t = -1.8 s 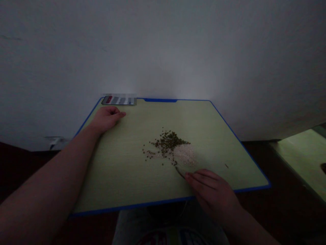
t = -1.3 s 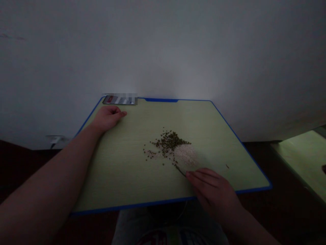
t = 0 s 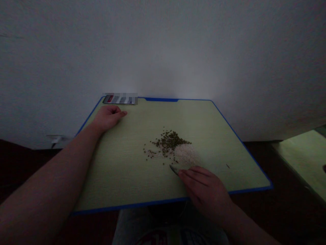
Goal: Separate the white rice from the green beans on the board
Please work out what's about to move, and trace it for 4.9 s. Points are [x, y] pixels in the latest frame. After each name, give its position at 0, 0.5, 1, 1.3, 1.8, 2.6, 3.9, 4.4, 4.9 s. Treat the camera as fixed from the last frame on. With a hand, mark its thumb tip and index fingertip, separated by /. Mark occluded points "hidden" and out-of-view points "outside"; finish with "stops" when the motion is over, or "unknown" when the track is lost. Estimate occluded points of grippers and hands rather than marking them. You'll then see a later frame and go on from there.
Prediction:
small clear plastic scraper: [176, 171] [178, 168] [178, 172] [176, 171] [168, 166] [178, 171] [174, 196] [150, 185] [130, 154]
right hand: [189, 181]/[175, 175] [192, 179]/[178, 172] [193, 184]/[178, 176] [189, 181]/[175, 175] [181, 173]/[168, 169] [189, 174]/[180, 170] [184, 192]/[174, 192] [159, 202]/[149, 193] [125, 171]/[125, 170]

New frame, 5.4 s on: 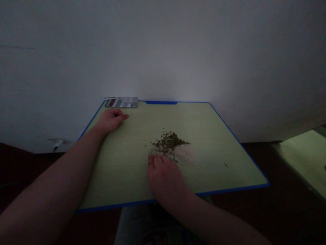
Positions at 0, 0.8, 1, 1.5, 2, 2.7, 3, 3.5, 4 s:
small clear plastic scraper: [154, 153] [181, 171] [187, 172] [202, 170] [201, 168] [198, 169] [199, 171] [198, 172] [195, 170]
right hand: [153, 168]/[150, 163] [197, 183]/[183, 178] [203, 181]/[190, 177] [218, 175]/[206, 172] [214, 172]/[206, 170] [211, 172]/[202, 170] [212, 174]/[202, 172] [211, 175]/[202, 173] [209, 173]/[199, 172]

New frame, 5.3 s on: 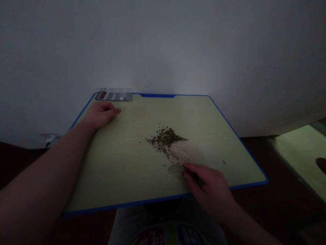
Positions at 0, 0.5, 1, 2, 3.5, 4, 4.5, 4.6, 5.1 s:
small clear plastic scraper: [177, 168] [159, 173] [167, 190] [188, 163] [178, 164] [178, 162] [179, 165] [181, 162] [170, 180]
right hand: [187, 173]/[179, 167] [170, 171]/[159, 172] [178, 184]/[169, 189] [199, 169]/[191, 165] [188, 168]/[181, 165] [189, 166]/[182, 162] [190, 170]/[182, 167] [190, 168]/[182, 164] [180, 178]/[171, 178]

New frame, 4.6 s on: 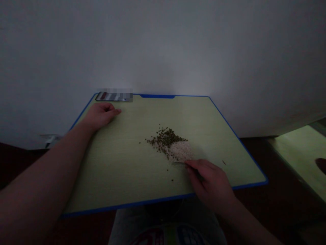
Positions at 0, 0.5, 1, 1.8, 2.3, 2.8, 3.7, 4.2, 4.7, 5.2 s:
small clear plastic scraper: [181, 163] [170, 180] [172, 190] [187, 157] [180, 164] [188, 157] [188, 160] [183, 166] [185, 158] [177, 172]
right hand: [190, 168]/[183, 165] [181, 179]/[172, 178] [183, 188]/[174, 187] [195, 161]/[189, 156] [192, 170]/[183, 165] [197, 162]/[191, 156] [197, 165]/[190, 159] [194, 169]/[186, 165] [195, 162]/[188, 157] [189, 177]/[180, 173]

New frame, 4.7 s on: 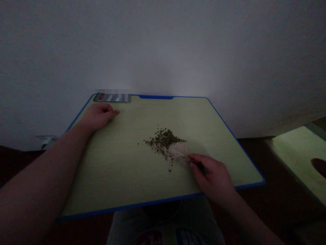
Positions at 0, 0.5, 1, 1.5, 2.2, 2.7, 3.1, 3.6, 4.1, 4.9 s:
small clear plastic scraper: [183, 158] [175, 172] [186, 161] [185, 163] [183, 163] [182, 168] [182, 169] [177, 167] [189, 162] [177, 160]
right hand: [193, 162]/[186, 158] [187, 177]/[178, 173] [197, 167]/[190, 162] [195, 168]/[187, 162] [193, 165]/[187, 161] [192, 169]/[184, 165] [193, 172]/[186, 167] [186, 171]/[178, 165] [197, 167]/[191, 161] [187, 165]/[179, 158]

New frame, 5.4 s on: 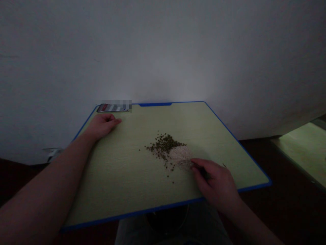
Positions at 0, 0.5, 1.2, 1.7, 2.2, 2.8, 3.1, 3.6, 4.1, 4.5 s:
small clear plastic scraper: [185, 162] [182, 167] [186, 172] [186, 168] [181, 173] [187, 167] [184, 164] [179, 169] [178, 172] [179, 175]
right hand: [195, 167]/[187, 161] [193, 171]/[185, 166] [196, 176]/[189, 171] [196, 173]/[188, 167] [192, 177]/[184, 172] [197, 173]/[189, 167] [194, 169]/[186, 164] [190, 173]/[182, 169] [189, 174]/[180, 171] [192, 177]/[183, 174]

